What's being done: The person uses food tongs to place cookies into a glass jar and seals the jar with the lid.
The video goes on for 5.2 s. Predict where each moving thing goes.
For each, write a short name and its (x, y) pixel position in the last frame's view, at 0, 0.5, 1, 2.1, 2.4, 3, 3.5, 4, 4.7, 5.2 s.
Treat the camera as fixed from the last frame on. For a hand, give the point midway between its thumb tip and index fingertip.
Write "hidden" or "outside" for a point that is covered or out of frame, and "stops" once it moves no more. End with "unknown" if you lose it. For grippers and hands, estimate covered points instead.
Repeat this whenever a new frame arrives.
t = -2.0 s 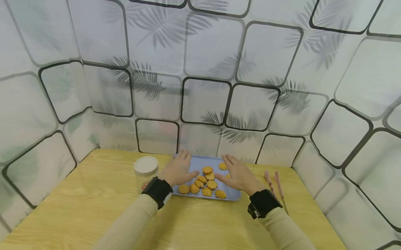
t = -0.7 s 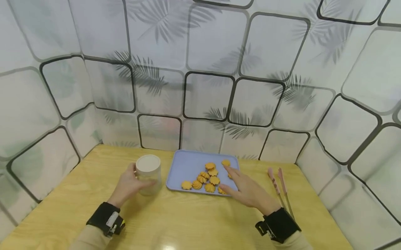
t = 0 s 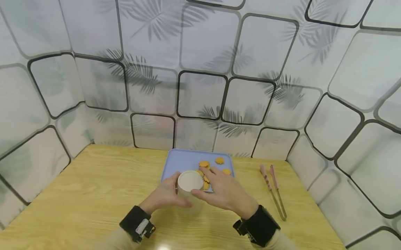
clear glass jar: (190, 197) (193, 204) (194, 206) (194, 209) (193, 207) (190, 207) (189, 208) (191, 203) (194, 202) (194, 201)
white round jar lid: (190, 181) (196, 188) (195, 190) (196, 193) (195, 192) (191, 191) (190, 192) (205, 195) (225, 210) (227, 208)
left hand: (190, 191) (200, 197) (201, 200) (198, 200) (199, 201) (198, 198) stops
right hand: (196, 179) (190, 188) (189, 192) (193, 200) (188, 189) (186, 195) (191, 201) (201, 204) (222, 214) (229, 201)

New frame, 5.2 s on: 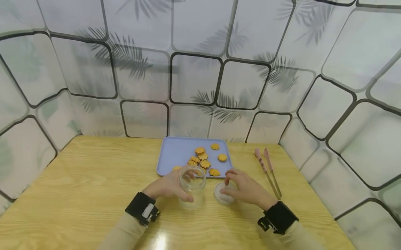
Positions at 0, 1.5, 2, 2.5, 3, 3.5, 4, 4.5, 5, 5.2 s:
pink-tipped food tongs: (268, 172) (240, 168) (239, 165) (236, 167) (232, 174) (226, 187) (220, 188) (228, 176) (232, 180) (231, 182)
golden flower-shaped cookie: (222, 158) (222, 158) (222, 156) (215, 156) (204, 157) (193, 170) (187, 173) (190, 196) stops
right hand: (226, 187) (253, 175) (253, 174) (248, 178) (245, 188) (241, 201) (235, 202) (239, 190) (243, 192) (242, 192)

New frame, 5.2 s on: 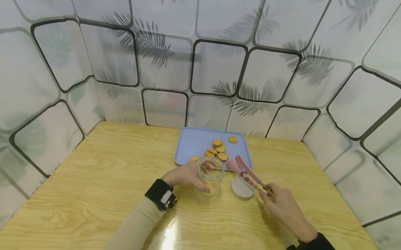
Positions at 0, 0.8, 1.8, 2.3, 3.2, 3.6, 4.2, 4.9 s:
pink-tipped food tongs: (251, 178) (250, 176) (247, 171) (251, 170) (238, 180) (237, 179) (251, 162) (238, 164)
golden flower-shaped cookie: (231, 166) (228, 165) (232, 162) (225, 163) (208, 163) (205, 163) (206, 187) (206, 188)
left hand: (214, 177) (214, 177) (213, 177) (213, 177) (212, 175) (211, 168) stops
right hand: (261, 189) (258, 187) (256, 181) (262, 180) (253, 191) (250, 189) (260, 174) (248, 172)

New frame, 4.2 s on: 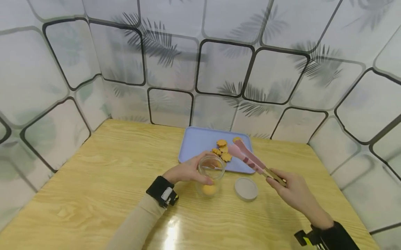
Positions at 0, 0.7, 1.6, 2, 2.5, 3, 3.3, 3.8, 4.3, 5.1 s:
pink-tipped food tongs: (255, 163) (242, 165) (246, 165) (249, 163) (254, 163) (241, 177) (239, 178) (240, 175) (243, 173) (237, 170)
golden flower-shaped cookie: (226, 157) hidden (226, 157) (227, 154) (225, 147) (210, 165) (208, 167) (208, 188) stops
right hand: (265, 176) (253, 173) (256, 175) (259, 174) (265, 178) (254, 189) (253, 189) (253, 186) (254, 184) (247, 180)

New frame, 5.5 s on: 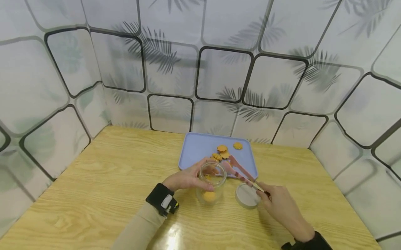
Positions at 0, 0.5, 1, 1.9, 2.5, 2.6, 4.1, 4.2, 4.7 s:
pink-tipped food tongs: (245, 176) (248, 174) (245, 174) (232, 166) (233, 165) (233, 164) (246, 170) (246, 176) (241, 183)
golden flower-shaped cookie: (224, 164) (207, 151) (198, 148) stops
golden flower-shaped cookie: (217, 157) (217, 157) (217, 157) hidden hidden hidden (215, 150) (214, 153) (209, 168)
right hand: (256, 186) (261, 189) (257, 189) (242, 175) (240, 175) (240, 175) (255, 181) (258, 185) (257, 192)

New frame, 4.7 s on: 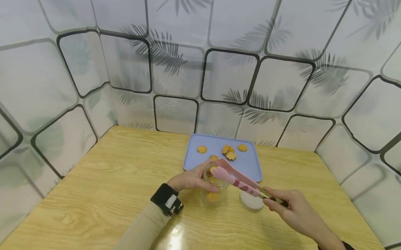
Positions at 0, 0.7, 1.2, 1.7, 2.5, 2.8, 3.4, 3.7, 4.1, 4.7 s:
pink-tipped food tongs: (246, 185) (245, 186) (252, 167) (235, 170) (236, 167) (243, 165) (245, 185) (244, 187) (252, 173) (249, 165)
golden flower-shaped cookie: (214, 169) (214, 191) (215, 194) (214, 195) (215, 195) (215, 194) hidden hidden hidden hidden
golden flower-shaped cookie: (214, 158) (214, 158) (214, 158) hidden hidden (218, 150) (214, 169) (213, 171) (213, 190) (212, 190)
right hand: (262, 194) (262, 195) (261, 177) (240, 175) (244, 178) (252, 175) (260, 196) (258, 198) (264, 186) (258, 173)

